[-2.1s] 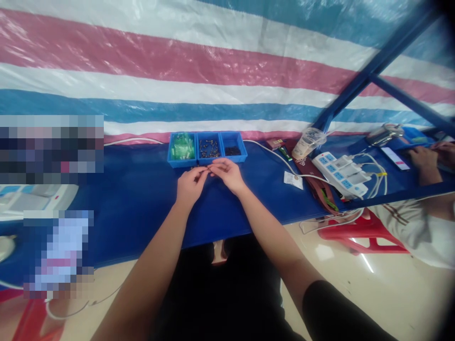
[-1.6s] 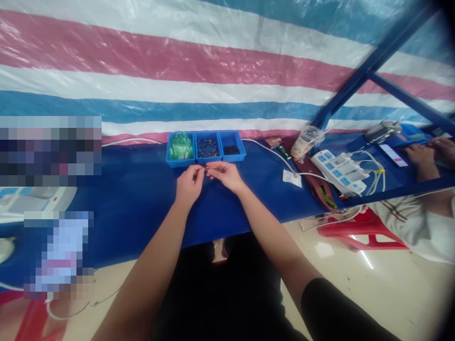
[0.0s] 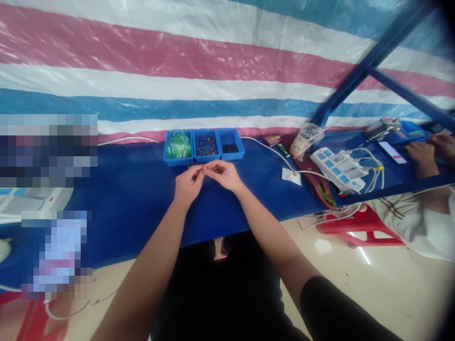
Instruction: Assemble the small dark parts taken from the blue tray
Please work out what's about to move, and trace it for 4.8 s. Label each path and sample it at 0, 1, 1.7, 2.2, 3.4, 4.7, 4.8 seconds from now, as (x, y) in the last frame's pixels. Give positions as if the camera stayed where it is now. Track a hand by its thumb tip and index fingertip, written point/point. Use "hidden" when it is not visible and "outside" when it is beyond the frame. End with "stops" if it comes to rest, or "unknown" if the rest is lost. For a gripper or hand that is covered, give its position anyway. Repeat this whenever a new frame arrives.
left hand: (203, 173)/(204, 168) (204, 172)/(203, 167) (204, 172)/(203, 168) (205, 172)/(205, 169) (207, 166)/(208, 165) (199, 162)/(201, 159) (196, 161)/(198, 158)
right hand: (205, 173)/(205, 168) (206, 170)/(206, 169) (207, 170)/(206, 168) (207, 174)/(205, 169) (210, 166)/(208, 160) (214, 161)/(212, 150) (213, 164)/(209, 158)

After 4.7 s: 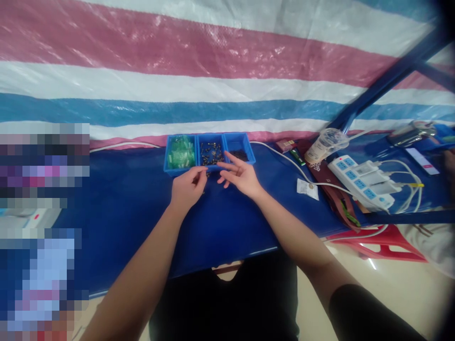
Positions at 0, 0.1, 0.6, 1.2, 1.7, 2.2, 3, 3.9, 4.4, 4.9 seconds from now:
small dark part with brass tip: hidden hidden (213, 180) (215, 172) stops
left hand: (204, 173)/(206, 169) (201, 172)/(203, 168) (194, 167)/(195, 163) (208, 175)/(209, 168) (213, 177)/(213, 174) stops
right hand: (222, 174)/(219, 160) (220, 177)/(216, 169) (214, 183)/(212, 178) (217, 175)/(215, 173) (218, 174)/(216, 172) (216, 178)/(215, 173) stops

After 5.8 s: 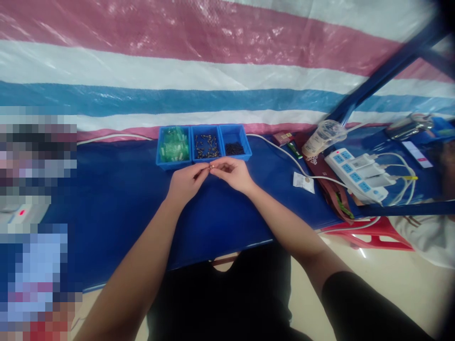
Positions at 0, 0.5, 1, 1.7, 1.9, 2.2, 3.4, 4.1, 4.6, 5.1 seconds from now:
left hand: (208, 171)/(209, 167) (209, 172)/(210, 168) (208, 170)/(209, 168) (206, 170)/(208, 169) (206, 170)/(208, 169) (206, 169)/(209, 168) (199, 166)/(202, 163) (187, 160)/(190, 158) (199, 168)/(202, 163) (190, 164)/(192, 161)
right hand: (211, 172)/(210, 165) (210, 173)/(211, 167) (211, 171)/(210, 164) (211, 172)/(211, 166) (211, 173)/(211, 166) (213, 170)/(212, 164) (215, 164)/(213, 156) (205, 178)/(203, 169) (211, 173)/(207, 173) (207, 194)/(204, 188)

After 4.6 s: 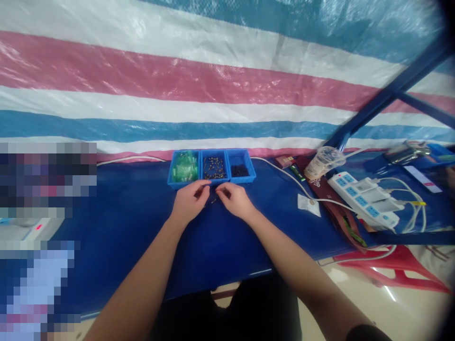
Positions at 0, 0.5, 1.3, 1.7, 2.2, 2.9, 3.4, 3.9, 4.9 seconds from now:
small dark part with brass tip: hidden hidden (195, 216) (219, 187) (217, 191) (217, 189) stops
left hand: (207, 188)/(209, 183) (198, 184)/(201, 181) (195, 183)/(199, 180) (209, 194)/(212, 186) (215, 196)/(217, 192) (215, 194)/(214, 189) stops
right hand: (217, 193)/(214, 193) (212, 213)/(210, 208) (199, 221)/(198, 217) (220, 192)/(218, 189) (221, 194)/(218, 190) (220, 192)/(218, 187) stops

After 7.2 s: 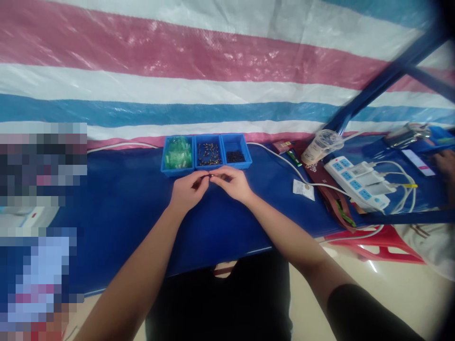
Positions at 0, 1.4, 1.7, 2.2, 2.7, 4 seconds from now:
small dark part with brass tip: hidden hidden (203, 185) (209, 179) stops
left hand: (207, 180)/(208, 174) (190, 179)/(189, 176) (186, 176)/(184, 174) (205, 185)/(208, 177) (210, 188)/(212, 183) (210, 185)/(211, 181)
right hand: (211, 180)/(210, 174) (211, 184)/(206, 179) (205, 187)/(202, 184) (213, 183)/(208, 180) (217, 183)/(214, 180) (214, 184)/(213, 180)

